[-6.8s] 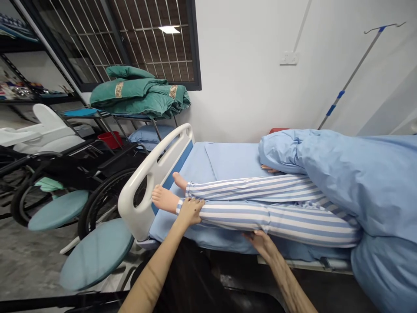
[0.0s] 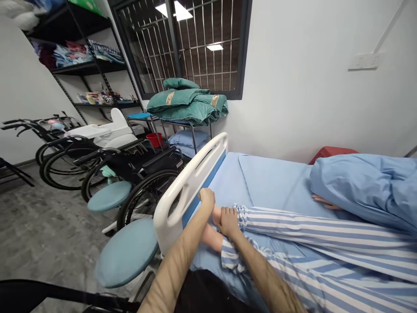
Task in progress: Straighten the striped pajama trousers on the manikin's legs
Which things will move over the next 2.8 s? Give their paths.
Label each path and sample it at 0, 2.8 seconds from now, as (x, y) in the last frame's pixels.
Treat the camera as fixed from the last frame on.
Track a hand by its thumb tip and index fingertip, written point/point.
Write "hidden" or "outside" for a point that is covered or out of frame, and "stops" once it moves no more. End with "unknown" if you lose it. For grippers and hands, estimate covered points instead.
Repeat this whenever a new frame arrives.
manikin foot and lower leg: (216, 214) (211, 206)
left hand: (209, 195)/(209, 198) (197, 218)/(202, 217)

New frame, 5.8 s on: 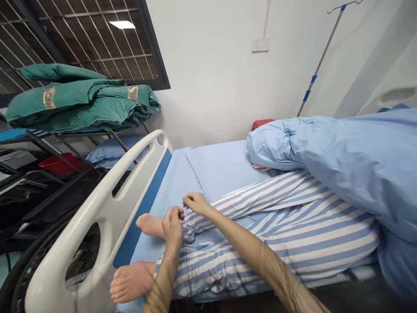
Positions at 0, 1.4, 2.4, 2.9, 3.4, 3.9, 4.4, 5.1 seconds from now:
left hand: (178, 208)/(182, 215) (196, 201)/(197, 209) (208, 191)/(209, 202) (221, 191)/(224, 197) (220, 179)/(225, 190) (228, 186)/(228, 192) (242, 179)/(247, 187) (218, 183)/(219, 196)

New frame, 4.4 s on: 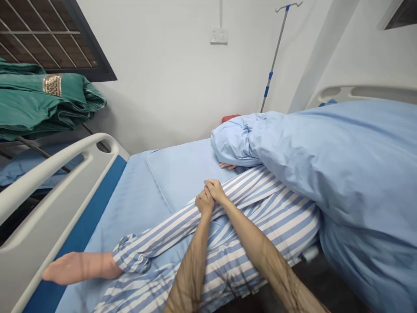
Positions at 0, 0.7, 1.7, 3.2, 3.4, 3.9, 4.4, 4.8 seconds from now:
left hand: (204, 184)/(210, 191) (172, 196)/(175, 210) (145, 219)/(151, 227) (165, 200)/(169, 210) (173, 203)/(178, 212) (170, 199)/(171, 211) (180, 198)/(184, 207) (182, 196)/(182, 206)
right hand: (205, 181)/(210, 188) (219, 178)/(223, 186) (148, 213)/(151, 225) (174, 197)/(180, 206) (173, 197)/(179, 205) (181, 195)/(187, 204) (180, 193)/(186, 202) (186, 194)/(193, 203)

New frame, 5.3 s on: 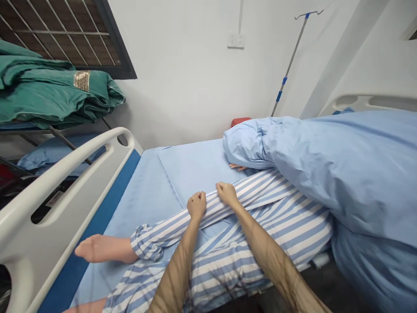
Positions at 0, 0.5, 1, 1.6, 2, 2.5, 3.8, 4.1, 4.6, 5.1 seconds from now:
left hand: (201, 194)/(202, 202) (208, 190)/(208, 199) (209, 192)/(207, 200) (227, 187)/(224, 195) (236, 184)/(237, 191) (235, 191)/(235, 195) (152, 231)/(158, 231) (153, 226)/(156, 231) (160, 217)/(164, 219) (160, 218)/(164, 223)
right hand: (215, 182)/(217, 191) (218, 181)/(221, 190) (227, 179)/(233, 187) (233, 175)/(234, 184) (238, 173)/(240, 182) (243, 172)/(243, 180) (149, 226)/(154, 235) (161, 217)/(164, 227) (161, 214)/(165, 224) (172, 201)/(181, 208)

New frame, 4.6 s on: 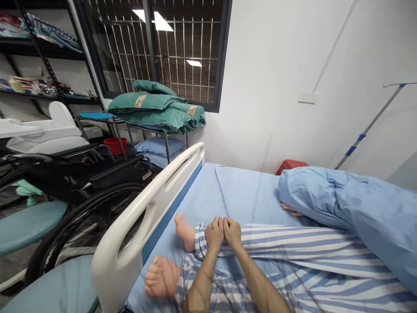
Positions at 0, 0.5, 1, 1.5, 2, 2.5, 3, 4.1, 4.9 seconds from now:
left hand: (220, 221)/(222, 225) (220, 222)/(222, 228) (230, 210)/(230, 221) (238, 215)/(237, 224) (238, 215)/(235, 223) (240, 217)/(237, 225) (259, 208)/(260, 219) (253, 224)/(252, 236) (216, 265)/(215, 279)
right hand: (224, 219)/(224, 230) (238, 212)/(244, 221) (240, 212)/(244, 222) (241, 212)/(244, 221) (259, 198)/(265, 208) (255, 216)/(254, 223) (258, 211)/(259, 221) (285, 216)/(286, 224) (233, 234)/(238, 245)

